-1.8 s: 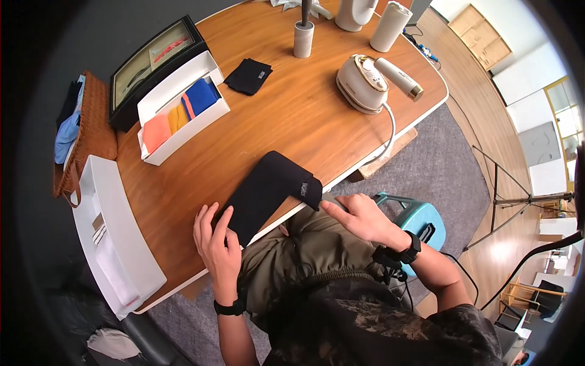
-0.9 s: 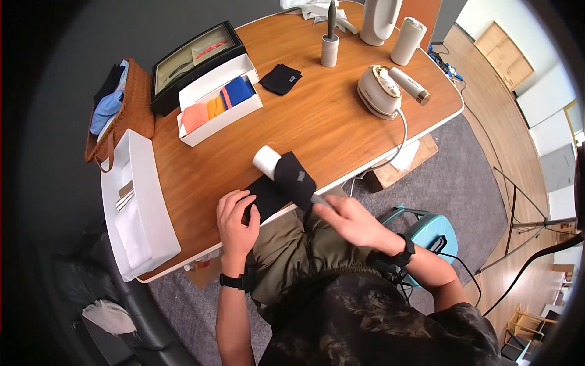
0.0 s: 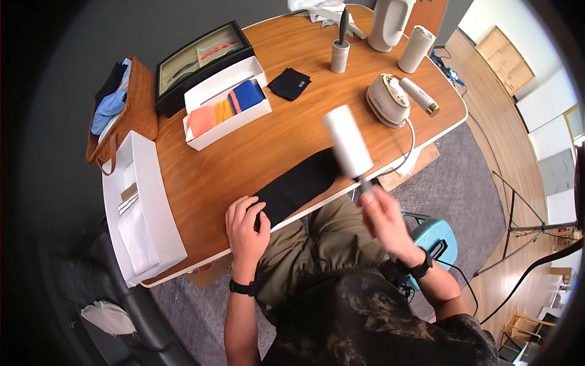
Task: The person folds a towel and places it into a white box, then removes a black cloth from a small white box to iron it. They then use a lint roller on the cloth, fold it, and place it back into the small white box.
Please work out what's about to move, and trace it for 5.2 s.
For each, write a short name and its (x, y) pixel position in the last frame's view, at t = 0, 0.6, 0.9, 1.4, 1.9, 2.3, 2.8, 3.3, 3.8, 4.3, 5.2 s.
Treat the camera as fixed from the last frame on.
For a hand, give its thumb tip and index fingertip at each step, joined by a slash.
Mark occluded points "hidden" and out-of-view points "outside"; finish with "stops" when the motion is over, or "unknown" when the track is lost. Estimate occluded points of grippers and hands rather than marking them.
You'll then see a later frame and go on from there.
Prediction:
long black cloth sleeve: (300, 183) (289, 195) (299, 193) (301, 192) (299, 193) (300, 192) (309, 179) (304, 179) (285, 196) (304, 180) (293, 191)
white lint roller with gray handle: (352, 151) (307, 187) (372, 144) (341, 176) (355, 151) (334, 164) (371, 126) (268, 220) (306, 197) (271, 220) (320, 196)
left hand: (262, 213)/(263, 205) (255, 215)/(260, 206) (247, 218)/(256, 207) (250, 218)/(259, 205) (251, 218)/(258, 206) (252, 217)/(257, 206) (255, 216)/(259, 206) (247, 221)/(243, 212) (246, 221)/(243, 210) (250, 221)/(243, 210) (244, 218)/(239, 209)
right hand: (364, 195)/(361, 209) (329, 213)/(330, 229) (387, 169)/(380, 187) (361, 206)/(351, 217) (368, 186)/(352, 189) (353, 195)/(341, 190) (370, 172)/(365, 170) (291, 251)/(306, 258) (321, 227)/(332, 238) (287, 253)/(302, 258) (343, 224)/(355, 227)

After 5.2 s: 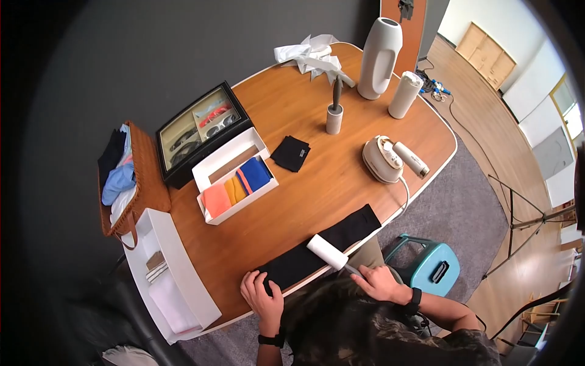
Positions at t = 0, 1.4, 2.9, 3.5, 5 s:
long black cloth sleeve: (309, 255) (316, 244) (310, 251) (322, 240) (292, 251)
white lint roller with gray handle: (332, 255) (361, 221) (283, 273) (296, 262) (312, 246)
right hand: (353, 277)/(364, 276) (376, 246)/(386, 252) (308, 297)/(319, 292) (313, 291)/(323, 290) (329, 277)/(341, 277)

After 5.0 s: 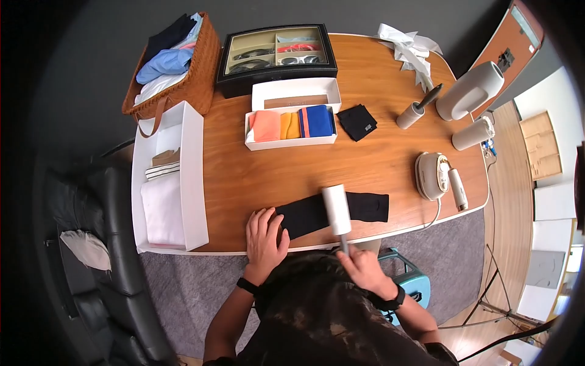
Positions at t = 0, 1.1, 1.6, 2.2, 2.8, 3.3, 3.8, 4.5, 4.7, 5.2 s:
long black cloth sleeve: (317, 211) (341, 216) (337, 222) (337, 223) (347, 219) (341, 220) (339, 219) (352, 210) (345, 213) (352, 207)
white lint roller with gray handle: (338, 217) (324, 227) (390, 206) (360, 218) (323, 231) (378, 218) (365, 219) (341, 225) (390, 213) (335, 232)
right hand: (340, 254)/(348, 258) (337, 262)/(347, 262) (383, 239)/(389, 249) (361, 252)/(368, 256) (337, 265)/(346, 266) (372, 256)/(378, 260) (366, 254)/(372, 256) (348, 261)/(356, 263) (385, 246)/(389, 254) (346, 267)/(352, 269)

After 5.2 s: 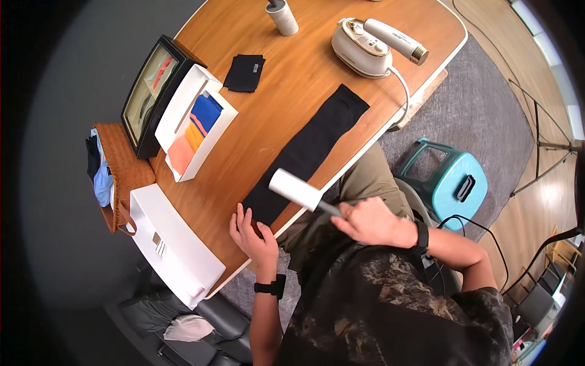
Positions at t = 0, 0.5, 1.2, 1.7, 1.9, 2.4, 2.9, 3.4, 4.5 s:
long black cloth sleeve: (303, 154) (285, 175) (295, 157) (297, 164) (291, 170) (287, 179) (302, 199) (303, 222) (281, 179)
white lint roller with gray handle: (302, 192) (321, 159) (334, 125) (288, 199) (315, 148) (281, 156) (305, 176) (313, 127) (246, 225)
left hand: (260, 225)/(251, 210) (258, 231)/(249, 216) (289, 230)/(269, 212) (284, 235)/(258, 215) (283, 235)/(257, 215) (281, 235)/(256, 214) (267, 252)/(267, 232) (252, 247)/(253, 245) (234, 231)/(229, 230)
right hand: (336, 221)/(350, 216) (358, 203)/(373, 197) (359, 162)/(373, 166) (329, 221)/(345, 215) (345, 181)/(361, 179) (327, 169)/(340, 155) (344, 188)/(354, 175) (353, 174)/(372, 173) (274, 249)/(286, 240)

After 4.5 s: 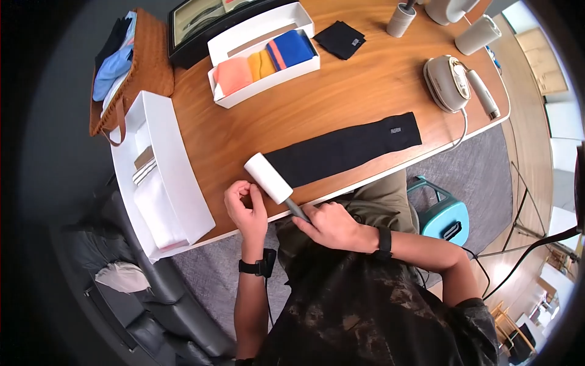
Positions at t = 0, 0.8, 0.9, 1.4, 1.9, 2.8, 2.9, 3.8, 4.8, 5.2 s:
long black cloth sleeve: (334, 151) (322, 157) (340, 151) (327, 153) (336, 141) (332, 144) (347, 134) (336, 143) (333, 145) (328, 146)
white lint roller with gray handle: (272, 183) (340, 146) (311, 170) (348, 158) (392, 142) (366, 144) (348, 153) (416, 113) (430, 125) (295, 186)
left hand: (251, 185)/(245, 183) (269, 185)/(264, 170) (272, 186)/(260, 169) (274, 188)/(267, 172) (293, 189)/(286, 171) (350, 193)/(338, 158) (352, 192)/(339, 159) (355, 191)/(344, 157) (274, 186)/(274, 176) (261, 188)/(261, 182)
right hand: (297, 221)/(310, 215) (343, 195)/(356, 202) (331, 216)/(346, 217) (358, 200)/(366, 203) (397, 190)/(407, 197) (386, 190)/(395, 191) (373, 195)/(382, 193) (420, 154)/(428, 165) (430, 164)/(439, 175) (320, 223)/(338, 222)

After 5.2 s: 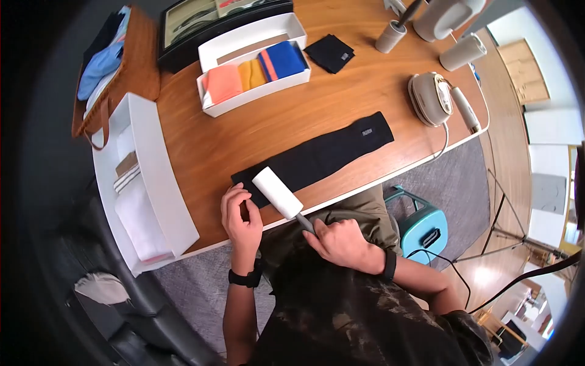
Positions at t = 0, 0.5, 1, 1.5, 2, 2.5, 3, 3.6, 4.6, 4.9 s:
long black cloth sleeve: (315, 158) (303, 162) (305, 161) (308, 157) (315, 155) (305, 154) (312, 149) (302, 153) (309, 147) (300, 151)
white lint roller with gray handle: (282, 198) (404, 138) (278, 195) (412, 135) (298, 188) (335, 170) (395, 137) (334, 168) (379, 135) (339, 161)
right hand: (307, 234)/(324, 233) (402, 174)/(413, 185) (298, 234)/(316, 230) (408, 176)/(418, 187) (322, 224)/(338, 222) (353, 212)/(367, 212) (398, 174)/(408, 186) (350, 207)/(365, 207) (385, 173)/(396, 181) (355, 206)/(366, 203)

